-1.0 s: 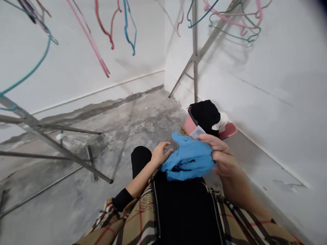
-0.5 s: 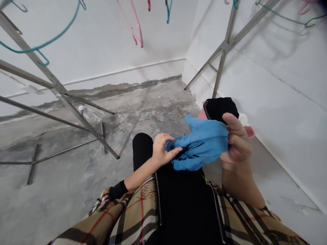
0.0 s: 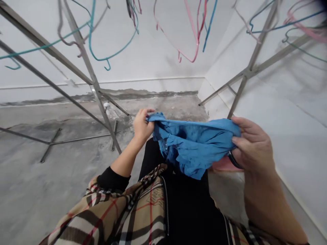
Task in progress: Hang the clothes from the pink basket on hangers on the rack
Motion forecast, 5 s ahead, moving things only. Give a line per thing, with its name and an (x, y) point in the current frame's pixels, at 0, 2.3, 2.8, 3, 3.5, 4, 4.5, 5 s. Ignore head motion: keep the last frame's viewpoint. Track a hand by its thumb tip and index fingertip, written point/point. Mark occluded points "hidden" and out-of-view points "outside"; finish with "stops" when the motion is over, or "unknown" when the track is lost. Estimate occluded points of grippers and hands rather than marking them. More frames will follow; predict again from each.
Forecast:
blue dress: (193, 144) (123, 168) (147, 171) (148, 167) (155, 162) (160, 154) (159, 147) (178, 150)
turquoise hanger: (43, 44) hidden hidden (196, 170) (191, 164) (198, 155) (189, 150) (197, 137)
left hand: (151, 120)/(154, 112) (104, 144)/(103, 144) (137, 148)/(138, 145) (136, 144)/(137, 142) (147, 142)/(147, 142) (150, 137)/(151, 136) (180, 165)/(186, 163) (171, 137)/(175, 131)

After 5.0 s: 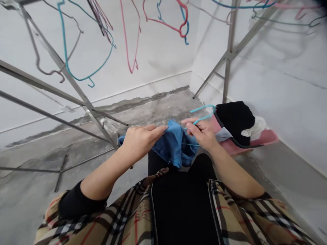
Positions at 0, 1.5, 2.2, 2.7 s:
blue dress: (171, 144) (177, 148) (190, 140) (169, 145)
turquoise hanger: (189, 128) (173, 128) (192, 111) (149, 118)
left hand: (162, 133)/(166, 127) (150, 138)/(153, 135) (122, 120)/(125, 118) (181, 129)/(176, 117)
right hand: (188, 125)/(182, 125) (199, 136)/(197, 136) (224, 121)/(217, 117) (181, 130)/(177, 119)

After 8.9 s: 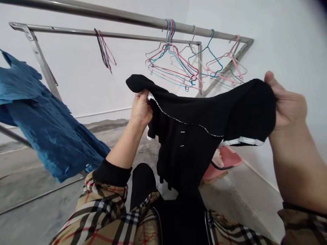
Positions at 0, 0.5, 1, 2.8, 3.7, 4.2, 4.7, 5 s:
black dress with white lace collar: (192, 133) (155, 142) (172, 153) (118, 156) (152, 165) (151, 166) (138, 171) (139, 167)
pale grey hanger: (158, 52) (158, 52) (158, 52) hidden (151, 134) (153, 133) (174, 144) (173, 157)
left hand: (148, 85)/(146, 87) (137, 91)/(145, 91) (147, 116)/(147, 115) (118, 132)/(125, 133) (141, 151)/(138, 143) (141, 156)/(140, 149) (131, 152)/(135, 153) (134, 148)/(134, 150)
right hand: (261, 89)/(265, 74) (199, 182)/(187, 198) (204, 144)/(202, 144) unknown

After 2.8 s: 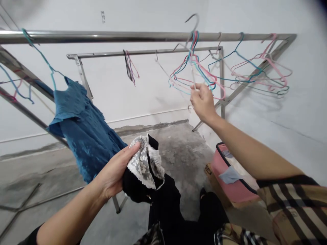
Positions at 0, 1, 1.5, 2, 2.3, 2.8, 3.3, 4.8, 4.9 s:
black dress with white lace collar: (144, 170) (177, 183) (175, 183) (162, 187) (162, 183) (165, 178) (170, 182) (182, 185) (183, 185)
pale grey hanger: hidden (178, 149) (179, 148) (203, 161) (203, 177) (191, 174) (198, 157) (183, 166) (179, 160)
left hand: (145, 145)/(150, 146) (165, 164)/(160, 155) (163, 169)/(162, 161) (154, 164)/(157, 165) (158, 161)/(157, 163) (172, 177)/(171, 175) (167, 165)/(168, 157) (163, 180)/(158, 174) (160, 178)/(157, 173)

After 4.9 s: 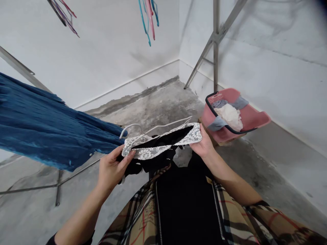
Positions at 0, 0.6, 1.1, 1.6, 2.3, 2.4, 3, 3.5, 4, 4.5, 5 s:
black dress with white lace collar: (161, 150) (165, 150) (156, 127) (171, 129) (171, 133) (172, 134) (188, 134) (183, 134) (179, 151) (175, 154) (179, 140)
pale grey hanger: (151, 129) (154, 139) (127, 99) (142, 99) (147, 101) (149, 101) (179, 89) (161, 102) (146, 133) (145, 144) (149, 95)
left hand: (133, 152)/(131, 146) (141, 155)/(140, 150) (117, 120)/(113, 116) (128, 120)/(125, 115) (131, 121)/(128, 116) (133, 121)/(131, 115) (127, 122)/(128, 122) (149, 127)/(152, 121) (185, 126)/(189, 124) (188, 127)/(186, 125) (175, 127)/(171, 107)
right hand: (198, 122)/(192, 124) (202, 121)/(191, 123) (229, 104)/(228, 94) (226, 95)/(212, 91) (217, 97)/(205, 99) (215, 97)/(203, 99) (241, 92)/(239, 85) (219, 103)/(214, 98) (199, 129)/(193, 121) (198, 138)/(185, 122) (213, 111)/(202, 96)

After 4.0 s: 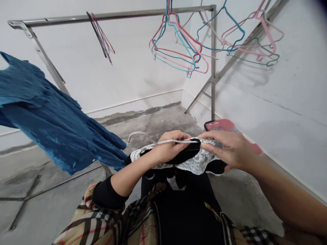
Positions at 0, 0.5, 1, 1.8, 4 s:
black dress with white lace collar: (184, 162) (181, 165) (185, 153) (124, 120) (138, 128)
pale grey hanger: (158, 143) (156, 153) (166, 114) (39, 23) hidden
white garment: (226, 143) (226, 143) (226, 143) (226, 143) (234, 130)
left hand: (191, 141)/(193, 141) (193, 143)/(190, 142) (183, 141)/(182, 125) (86, 55)/(87, 49) (160, 152)/(157, 151)
right hand: (202, 145)/(198, 139) (201, 152)/(191, 138) (213, 133)/(205, 121) (182, 152)/(180, 143) (251, 113)/(249, 109)

